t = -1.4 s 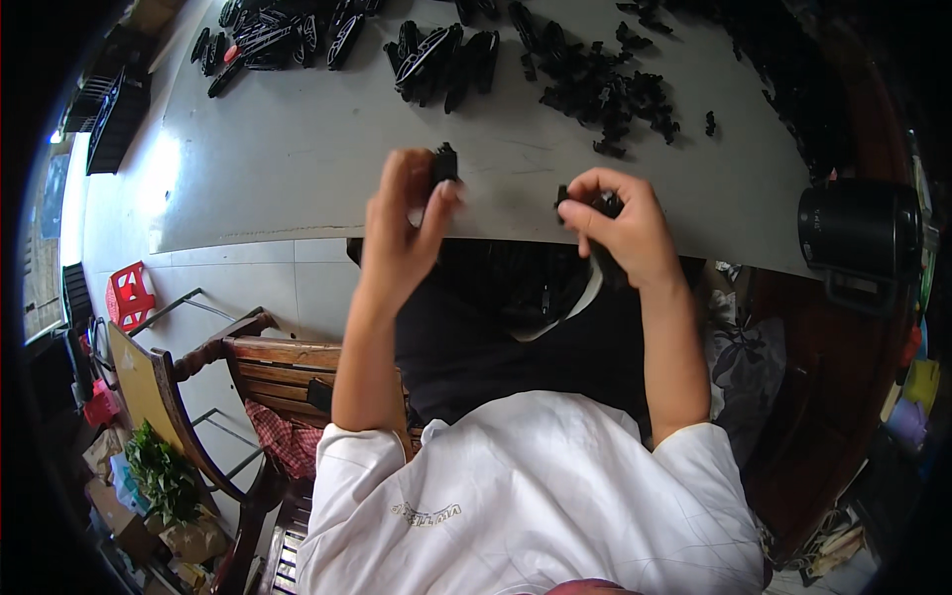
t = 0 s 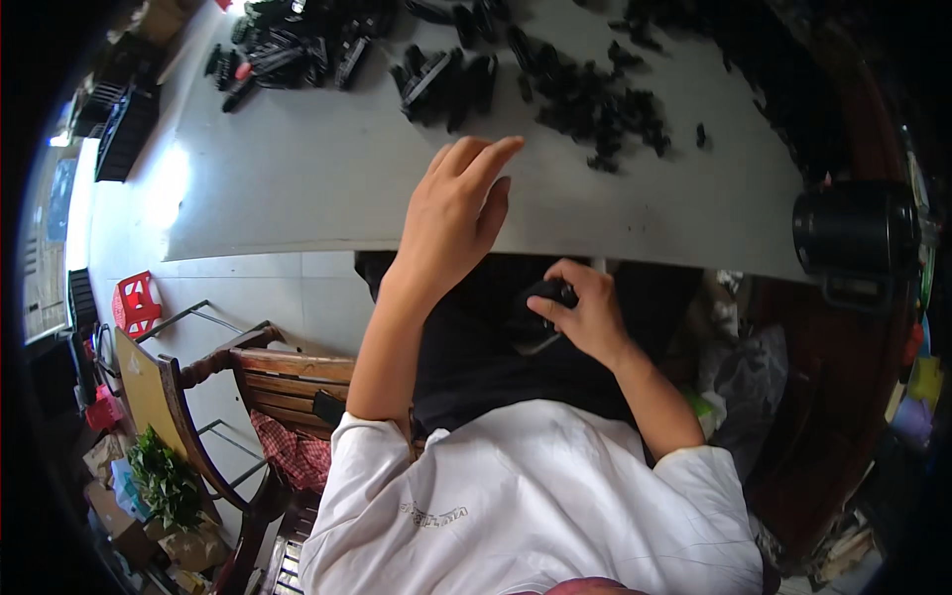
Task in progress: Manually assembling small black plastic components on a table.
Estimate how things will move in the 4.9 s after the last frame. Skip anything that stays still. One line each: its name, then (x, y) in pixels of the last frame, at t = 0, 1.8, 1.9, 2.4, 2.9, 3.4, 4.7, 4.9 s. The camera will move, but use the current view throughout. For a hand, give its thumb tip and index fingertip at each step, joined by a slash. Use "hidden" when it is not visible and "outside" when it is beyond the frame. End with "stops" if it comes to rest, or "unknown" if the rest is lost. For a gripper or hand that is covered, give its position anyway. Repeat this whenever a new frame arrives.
black plastic hair clip: hidden (528, 197) (530, 198) (551, 215) (622, 197) (617, 229) (621, 150) (616, 163)
black plastic hair clip: hidden (360, 198) (360, 198) (360, 198) (360, 198) (470, 202) hidden hidden
small black toothed plastic piece: hidden (589, 181) (589, 181) (589, 181) (589, 181) (577, 209) hidden hidden
left hand: (494, 186)/(523, 146) (530, 217)/(528, 172) (533, 220)/(529, 172) (543, 249)/(546, 175) (396, 206)/(372, 162) (476, 211)/(481, 180) (431, 130)/(410, 125) (431, 147)/(422, 139)
right hand: (534, 303)/(552, 287) (542, 216)/(543, 216) (543, 215)/(544, 216) (552, 217)/(559, 199) (595, 197)/(607, 179) (586, 221)/(584, 208) (603, 146)/(616, 140) (598, 153)/(610, 149)

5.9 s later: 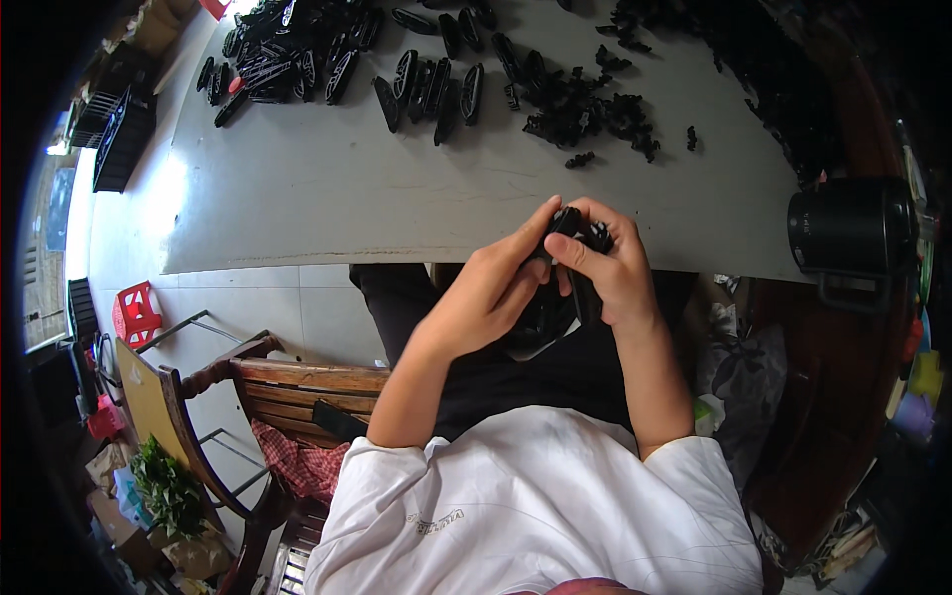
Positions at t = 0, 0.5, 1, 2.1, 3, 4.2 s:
black plastic hair clip: (472, 92) (491, 137) (513, 190) (558, 233) (570, 197) (587, 122)
black plastic hair clip: (446, 112) (446, 112) (446, 112) (446, 112) (446, 112) (468, 134)
black plastic hair clip: (405, 77) (405, 77) (405, 77) (405, 77) (405, 77) (436, 105)
black plastic hair clip: (387, 104) (387, 104) (387, 104) (387, 104) (387, 104) (398, 131)
small black toothed plastic piece: (580, 159) (578, 158) (571, 215) hidden hidden hidden
left hand: (537, 274)/(558, 204) (482, 128)/(495, 102) (510, 183)/(524, 168) (539, 270)/(561, 200) (482, 157)/(484, 136) (456, 167)/(474, 118)
right hand: (550, 240)/(553, 235) (571, 164)/(584, 145) (577, 224)/(573, 218) (554, 238)/(556, 227) (527, 187)/(531, 183) (564, 119)/(571, 117)

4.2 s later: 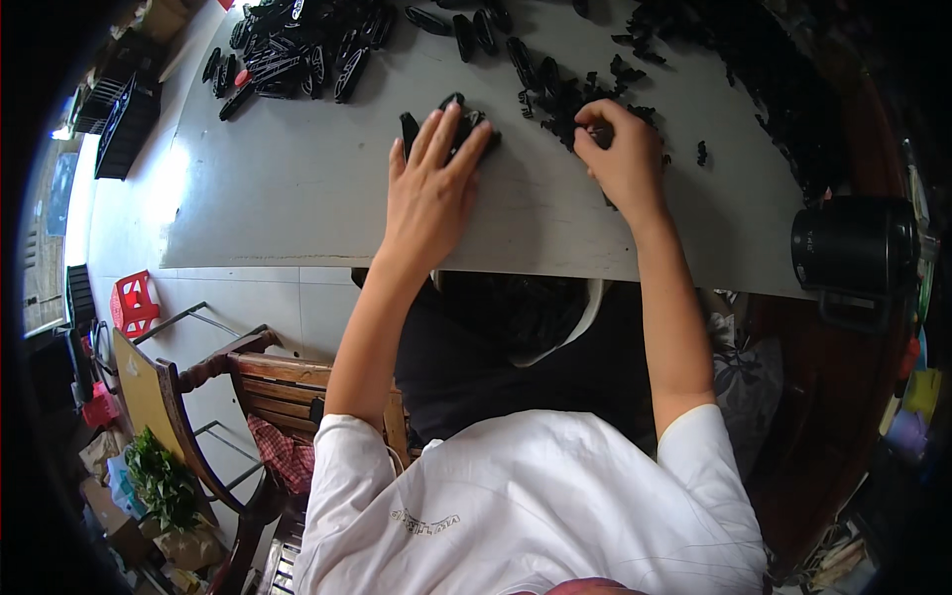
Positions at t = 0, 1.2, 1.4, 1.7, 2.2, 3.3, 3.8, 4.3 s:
black plastic hair clip: (599, 134) (570, 267) (566, 265) (576, 292) hidden hidden hidden hidden
black plastic hair clip: hidden (486, 206) (509, 218) (542, 264) hidden hidden hidden hidden
black plastic hair clip: (479, 140) (465, 159) (465, 159) (465, 159) (480, 150) (497, 189) (534, 204) (572, 254)
black plastic hair clip: (449, 110) (446, 144) stops
black plastic hair clip: (409, 134) (417, 162) stops
left hand: (465, 173)/(486, 124) (487, 227)/(480, 174) (509, 251)/(494, 181) (521, 311)/(540, 231) (471, 177)/(463, 145) (501, 206)/(502, 179) (528, 240)/(522, 164) (547, 285)/(567, 210)
right hand: (577, 129)/(583, 128) (523, 245)/(524, 240) (516, 242)/(518, 232) (529, 276)/(537, 269) (590, 140)/(587, 134) (567, 182)/(567, 177) (544, 233)/(540, 218) (562, 252)/(566, 252)

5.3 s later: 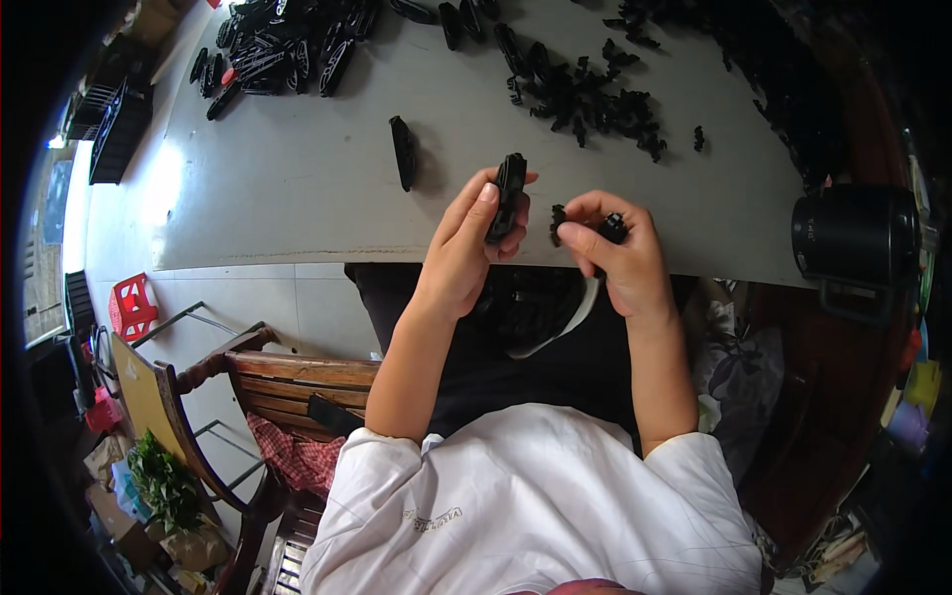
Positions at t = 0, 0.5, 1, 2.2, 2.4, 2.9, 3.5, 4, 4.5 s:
black plastic hair clip: (608, 238) (586, 240) (630, 223) (575, 257) (577, 252) (571, 264) hidden hidden hidden
black plastic hair clip: (507, 196) (533, 216) (609, 204) hidden hidden hidden hidden hidden hidden
black plastic hair clip: (403, 153) (403, 153) (403, 153) (498, 188) (505, 190) (536, 228) hidden hidden hidden
left hand: (491, 179)/(529, 175) (535, 244)/(536, 172) (434, 168)/(417, 130) (492, 199)/(497, 154) (509, 215)/(496, 157) (516, 268)/(534, 191) (557, 60)/(545, 23) (504, 7)/outside (456, 6)/outside
right hand: (563, 229)/(564, 219) (546, 217)/(556, 221) (623, 172)/(624, 190) (532, 230)/(536, 225) (536, 214)/(534, 210) (530, 227)/(538, 225) (531, 315)/(533, 290) (553, 326)/(555, 315) (617, 229)/(614, 218)

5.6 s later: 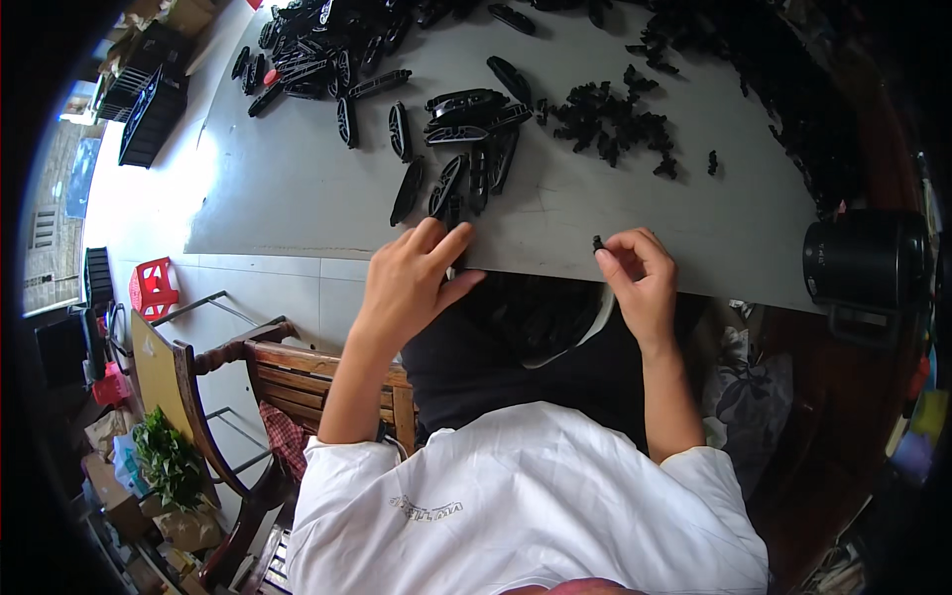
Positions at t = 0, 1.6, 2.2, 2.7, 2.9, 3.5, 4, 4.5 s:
black plastic hair clip: (452, 231) (619, 173) (615, 252) (589, 280) (578, 293) (610, 258) (616, 147) (583, 277)
black plastic hair clip: (446, 186) (442, 197) (504, 239) (537, 257) (531, 253) (569, 260) hidden hidden
black plastic hair clip: (479, 177) (479, 177) (479, 177) (479, 177) (479, 177) (479, 177) (492, 209) (515, 222)
small black toothed plastic piece: hidden hidden (569, 245) (555, 266) hidden hidden hidden hidden
left hand: (452, 258)/(470, 233) (442, 219)/(442, 192) (501, 241)/(514, 213) (527, 276)/(527, 213) (534, 278)/(522, 208) (532, 284)/(556, 218) (469, 218)/(477, 197) (525, 249)/(512, 188)
right hand: (600, 253)/(608, 251) (607, 167)/(619, 154) (575, 255)/(576, 245) (553, 277)/(556, 271) (551, 287)/(551, 274) (586, 242)/(582, 248) (605, 142)/(617, 135) (547, 267)/(540, 259)

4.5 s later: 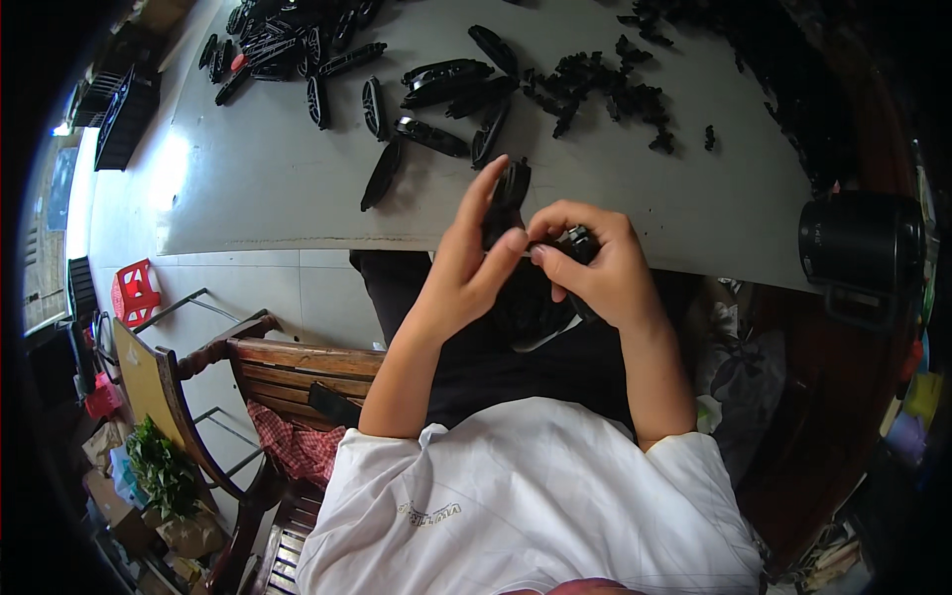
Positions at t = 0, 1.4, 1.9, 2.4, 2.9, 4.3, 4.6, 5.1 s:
black plastic hair clip: (381, 174) (428, 193) (484, 187) (502, 165) (568, 153) (571, 167) (579, 207) (631, 200)
left hand: (517, 230)/(501, 165) (427, 204)/(430, 173) (480, 205)/(475, 160) (506, 189)/(494, 147) (579, 187)/(560, 126) (577, 198)/(565, 132) (582, 222)/(574, 146) (452, 209)/(477, 164)
right hand: (541, 249)/(534, 241) (612, 107)/(623, 109) (533, 232)/(530, 219) (542, 200)/(541, 185) (582, 176)/(578, 173) (585, 185)/(580, 174) (593, 199)/(592, 177) (621, 190)/(624, 176)

